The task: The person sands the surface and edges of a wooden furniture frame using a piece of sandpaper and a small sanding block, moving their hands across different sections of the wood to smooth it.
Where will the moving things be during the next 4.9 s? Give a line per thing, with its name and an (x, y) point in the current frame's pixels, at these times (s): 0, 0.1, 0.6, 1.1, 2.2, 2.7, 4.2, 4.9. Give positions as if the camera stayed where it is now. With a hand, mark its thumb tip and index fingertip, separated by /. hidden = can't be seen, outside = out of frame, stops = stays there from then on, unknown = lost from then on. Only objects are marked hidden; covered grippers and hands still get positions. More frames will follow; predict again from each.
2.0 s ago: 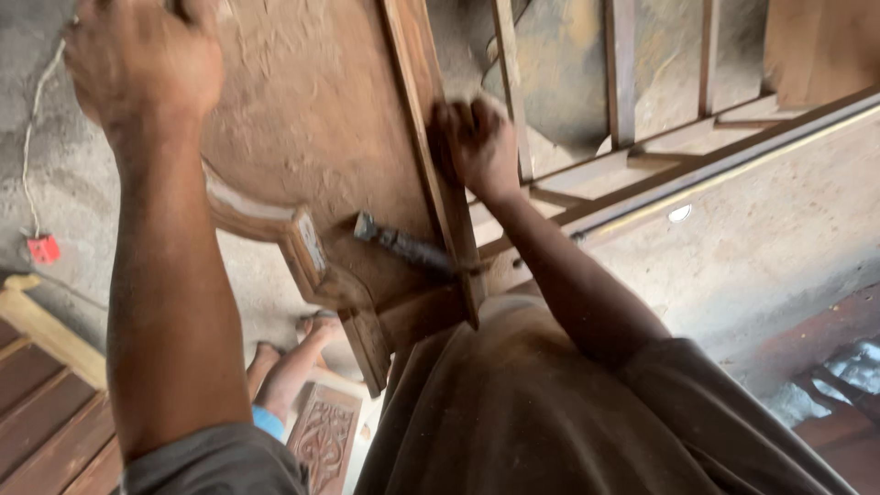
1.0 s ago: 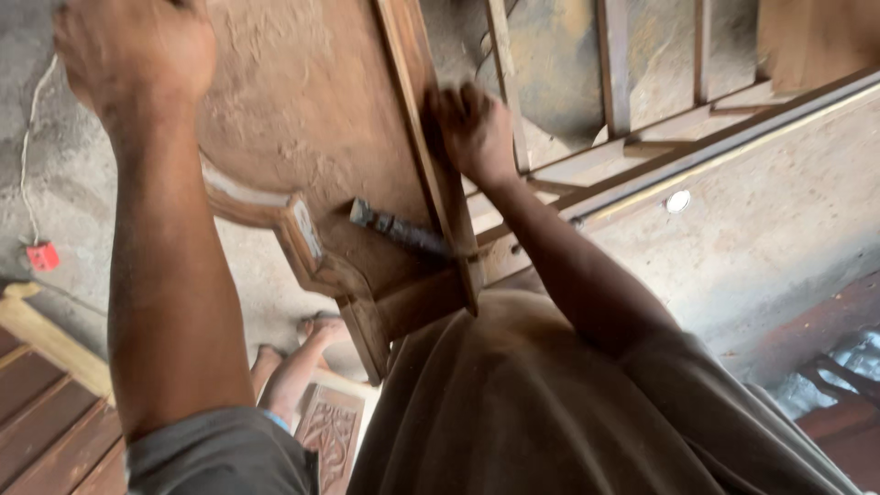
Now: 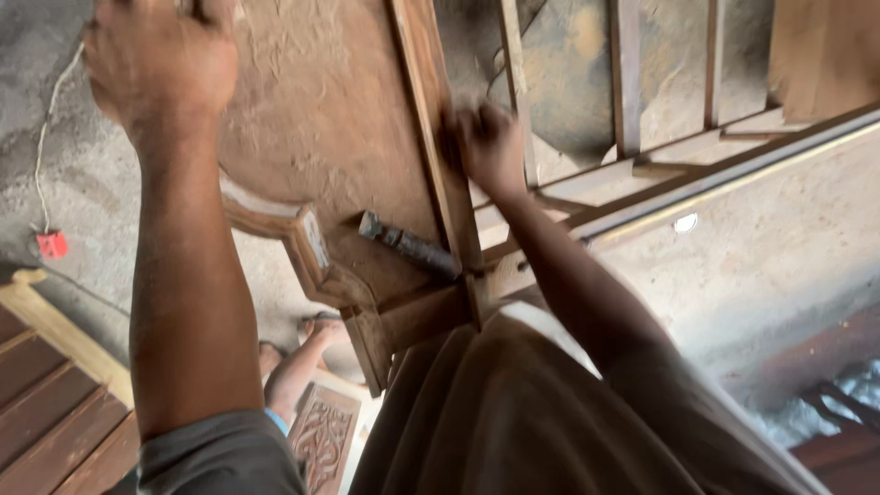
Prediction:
folded brown sandpaper: (451, 138) (425, 64) (439, 113) (425, 20) outside (431, 23) outside outside
left hand: (216, 3)/(164, 16) (211, 5)/(159, 14) outside outside/(177, 18) outside/(173, 7) outside/(186, 29) (229, 3)/(178, 50) outside/(179, 49)
right hand: (452, 106)/(456, 119) (435, 46)/(441, 51) (441, 74)/(444, 69) outside/(439, 11) outside outside outside outside

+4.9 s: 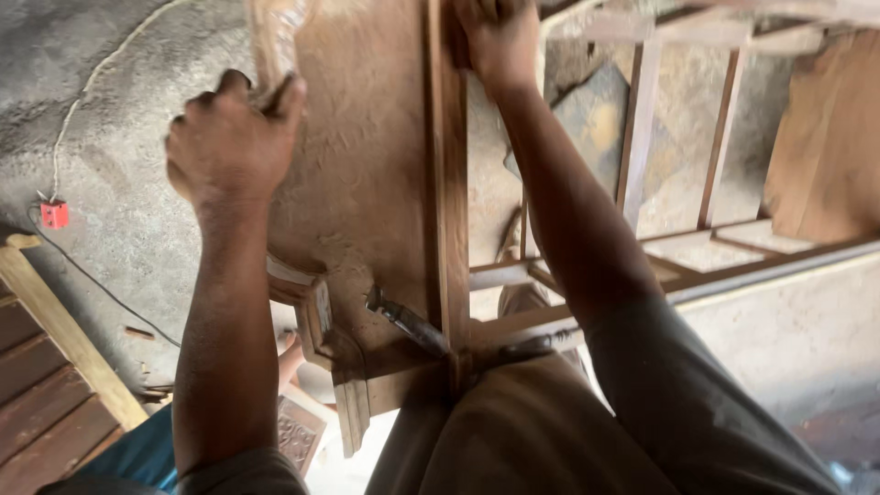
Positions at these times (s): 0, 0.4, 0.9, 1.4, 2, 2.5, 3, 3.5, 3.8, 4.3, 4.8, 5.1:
folded brown sandpaper: (459, 37) (465, 33) (466, 106) outside (445, 12) (451, 18) (445, 8) (456, 87) (453, 60) (463, 174) (460, 198) (467, 241)
left hand: (299, 83)/(248, 120) (301, 82)/(248, 121) (295, 78)/(241, 122) (293, 70)/(241, 117) (295, 77)/(241, 125) (293, 63)/(241, 116) (298, 71)/(249, 128) (295, 69)/(242, 120) (294, 59)/(238, 109) (307, 55)/(246, 92) (297, 53)/(232, 79) (261, 43)/(215, 50)
right hand: (463, 15)/(478, 33) (475, 15)/(483, 27) (466, 20)/(476, 34) outside outside outside outside (449, 47)/(467, 77) (465, 33)/(468, 52) (474, 162)/(485, 172) (465, 180)/(475, 192) (471, 224)/(468, 227)

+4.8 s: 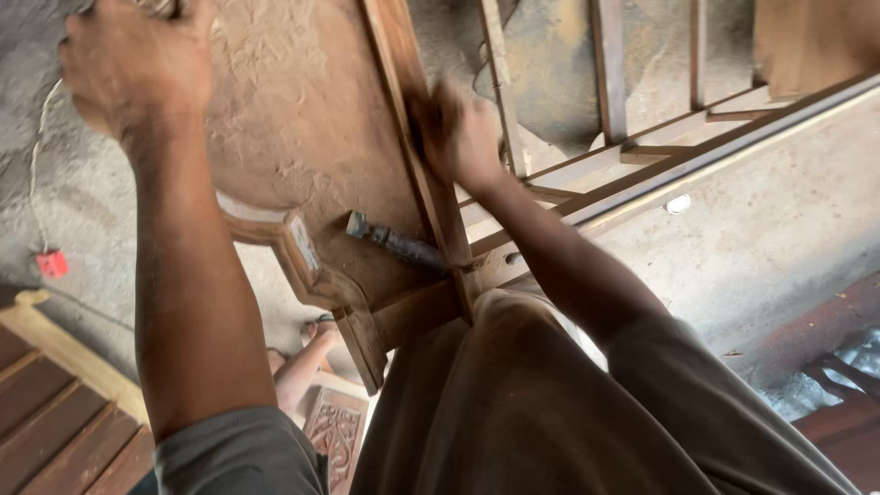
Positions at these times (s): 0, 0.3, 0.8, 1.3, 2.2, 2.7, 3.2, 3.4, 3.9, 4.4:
folded brown sandpaper: (425, 131) (442, 176) (432, 156) (458, 198) (442, 151) (408, 19) outside (439, 107) (481, 283) (512, 298)
left hand: outside/(156, 35) outside/(132, 8) (206, 11)/(148, 19) (216, 24)/(148, 8) (257, 18)/(186, 28) (262, 38)/(184, 38) (253, 37)/(165, 38) (254, 29)/(125, 1) (460, 280)/(458, 254) (489, 309)/(484, 300)
right hand: (425, 108)/(438, 121) (442, 156)/(439, 160) (441, 142)/(456, 149) (457, 177)/(473, 189) (437, 113)/(455, 131) outside outside (425, 60)/(436, 50) (497, 269)/(482, 255) (553, 308)/(526, 287)

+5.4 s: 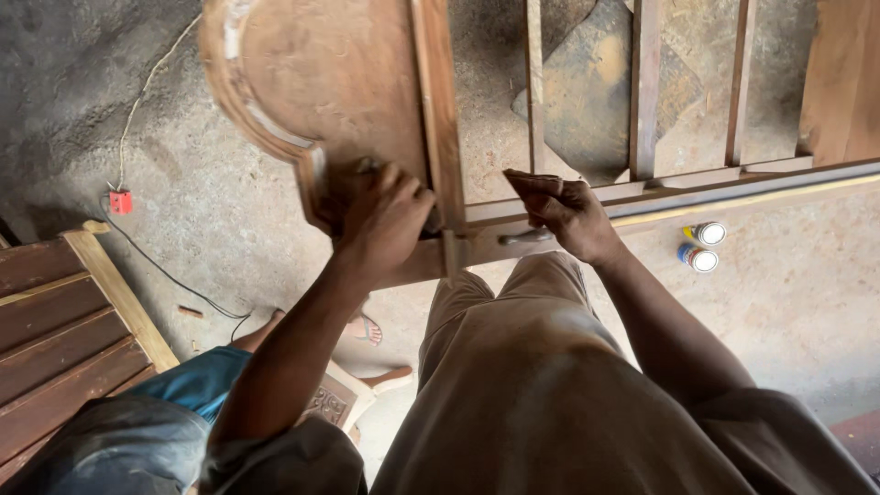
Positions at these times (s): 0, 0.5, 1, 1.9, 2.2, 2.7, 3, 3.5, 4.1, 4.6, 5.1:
dark-handled scraper tool: (399, 197) (302, 15) (318, 18) outside outside outside outside outside outside outside outside
folded brown sandpaper: (532, 187) (441, 132) (426, 98) outside (416, 62) outside (414, 68) outside (411, 60) outside outside
left hand: (427, 217)/(436, 194) (337, 83)/(333, 65) (291, 41)/(282, 27) (299, 12)/outside (290, 19)/outside (307, 4)/outside outside outside outside outside outside
right hand: (533, 209)/(510, 176) (444, 143)/(445, 118) (431, 109)/(427, 76) outside/(414, 5) (408, 47)/(409, 49) (405, 19)/(406, 14) (407, 18)/(406, 11) (403, 5)/(412, 19) (392, 7)/outside outside outside

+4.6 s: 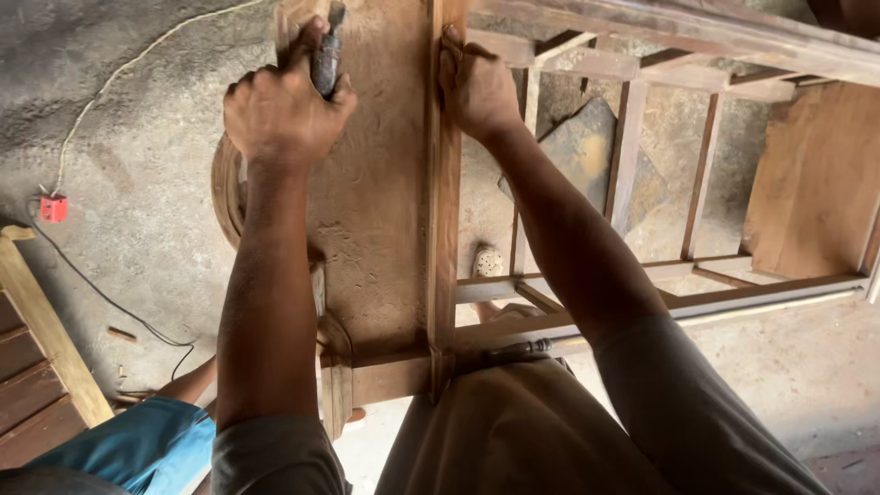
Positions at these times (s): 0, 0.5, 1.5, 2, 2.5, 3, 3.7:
folded brown sandpaper: (448, 62) (451, 68) (455, 59) (451, 54) (456, 121) (451, 36) (453, 64)
left hand: (338, 81)/(306, 59) (341, 85)/(312, 65) (339, 89)/(305, 68) (327, 82)/(290, 74) (343, 96)/(315, 64) (339, 87)/(301, 83) (340, 89)/(298, 96)
right hand: (447, 77)/(446, 74) (451, 70)/(459, 87) (447, 68)/(456, 70) (459, 56)/(462, 76) (453, 84)/(448, 92) (464, 36)/(463, 46) (460, 50)/(462, 62)

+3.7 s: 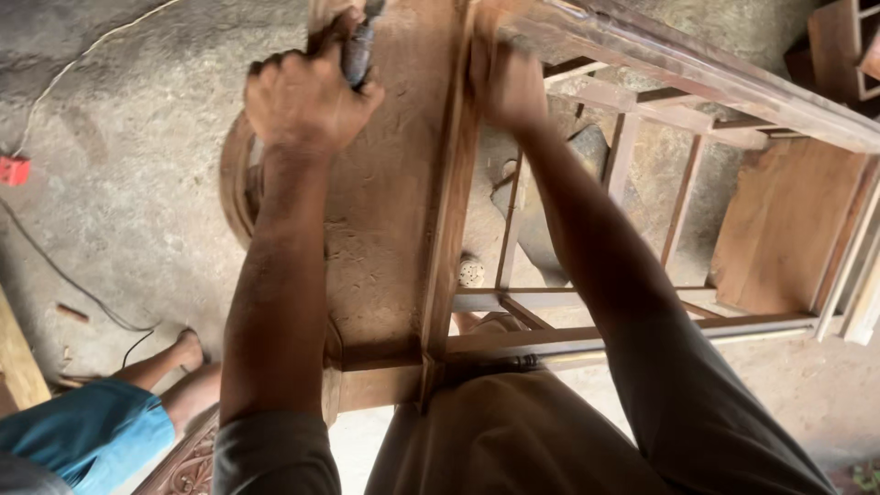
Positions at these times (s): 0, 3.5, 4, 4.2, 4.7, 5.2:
folded brown sandpaper: (477, 66) (479, 288) (483, 284) (480, 241) (466, 282) (485, 238)
left hand: (367, 78)/(322, 80) (401, 16)/(348, 38) unknown
right hand: (486, 53)/(486, 65) (486, 271)/(483, 254) (480, 281)/(484, 261) (485, 255)/(494, 250) (474, 277)/(480, 253) (488, 251)/(492, 240)

